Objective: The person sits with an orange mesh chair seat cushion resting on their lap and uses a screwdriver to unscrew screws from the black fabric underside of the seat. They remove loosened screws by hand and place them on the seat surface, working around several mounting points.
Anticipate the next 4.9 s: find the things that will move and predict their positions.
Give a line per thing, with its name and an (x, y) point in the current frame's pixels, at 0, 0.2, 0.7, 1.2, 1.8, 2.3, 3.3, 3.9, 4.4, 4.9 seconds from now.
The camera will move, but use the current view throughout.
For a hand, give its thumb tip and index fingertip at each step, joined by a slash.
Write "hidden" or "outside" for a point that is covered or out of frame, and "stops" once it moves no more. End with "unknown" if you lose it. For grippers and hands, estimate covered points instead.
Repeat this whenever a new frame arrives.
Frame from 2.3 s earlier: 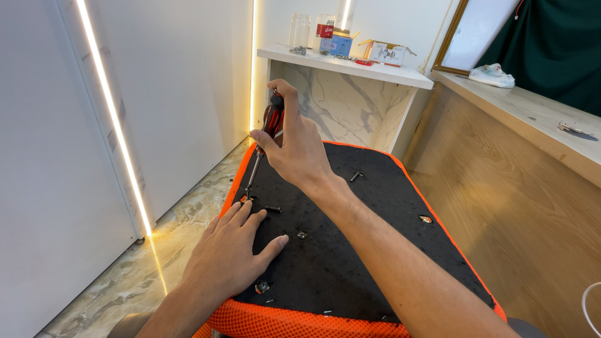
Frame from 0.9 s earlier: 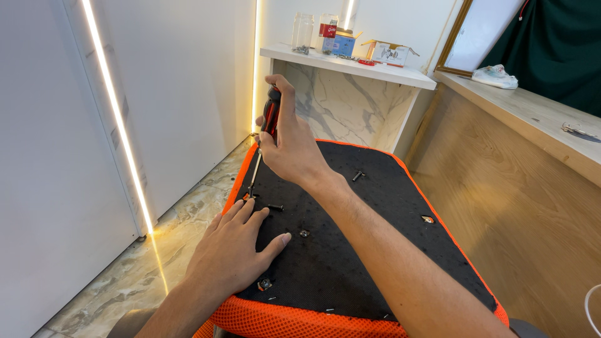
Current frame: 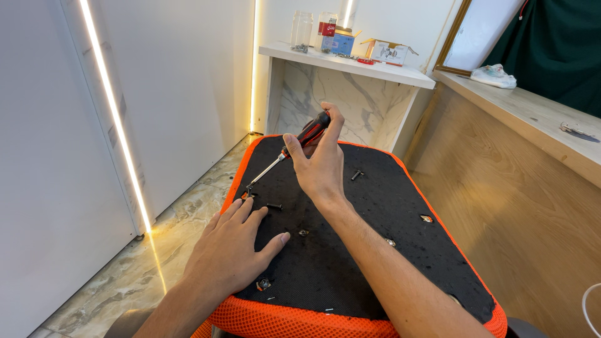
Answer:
red and black screwdriver: (294, 147) (286, 139) (296, 155) (260, 132) (264, 130) (263, 133) (268, 137) (265, 132) (254, 128) (250, 124)
left hand: (286, 237)/(262, 208) (285, 237)/(262, 208) (285, 238)/(262, 207) (285, 224)/(250, 194) (285, 223)/(251, 192) (284, 226)/(249, 197) (282, 234)/(246, 200) (279, 229)/(248, 195) (262, 187)/(258, 186) (261, 192)/(261, 180)
right hand: (290, 139)/(325, 106) (286, 133)/(308, 89) (298, 143)/(329, 113) (255, 127)/(267, 80) (255, 124)/(269, 76) (258, 132)/(270, 80) (258, 135)/(278, 85) (259, 129)/(274, 79) (244, 130)/(249, 81) (237, 116)/(240, 75)

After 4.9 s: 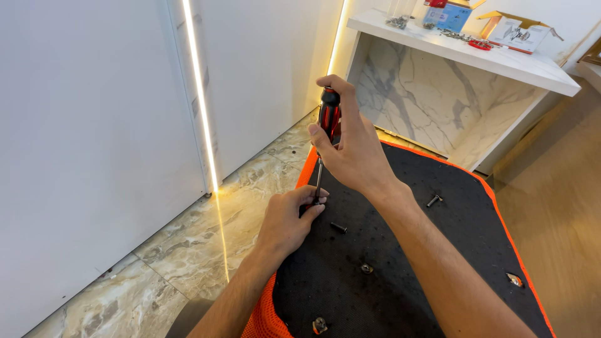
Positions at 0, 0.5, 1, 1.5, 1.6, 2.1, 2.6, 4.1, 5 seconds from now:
red and black screwdriver: (325, 139) (334, 142) (342, 144) (362, 146) (366, 148) (361, 148) (345, 144) (338, 142) (339, 143)
small dark screw: (316, 203) (319, 200) (326, 196) (322, 195) (321, 194) (319, 193) (316, 193) (315, 196) (311, 197)
left hand: (322, 206)/(323, 192) (322, 206)/(317, 193) (328, 206)/(319, 194) (328, 201)/(320, 193) (327, 199)/(320, 193) (325, 200)/(320, 193) (323, 201)/(321, 192) (326, 204)/(320, 195) (347, 267)/(318, 220)
right hand: (311, 127)/(323, 81) (327, 134)/(338, 89) (336, 137)/(347, 92) (396, 121)/(359, 117) (399, 126)/(365, 124) (390, 132)/(359, 124) (366, 126)/(344, 120) (359, 117)/(335, 118) (363, 121)/(339, 121)

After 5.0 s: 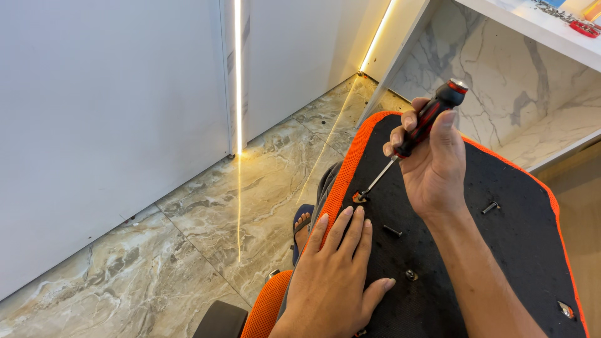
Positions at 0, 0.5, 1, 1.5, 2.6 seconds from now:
right hand: (458, 116)/(419, 108) (466, 114)/(421, 106) (452, 115)/(406, 111) (452, 121)/(416, 111) (468, 127)/(429, 116)

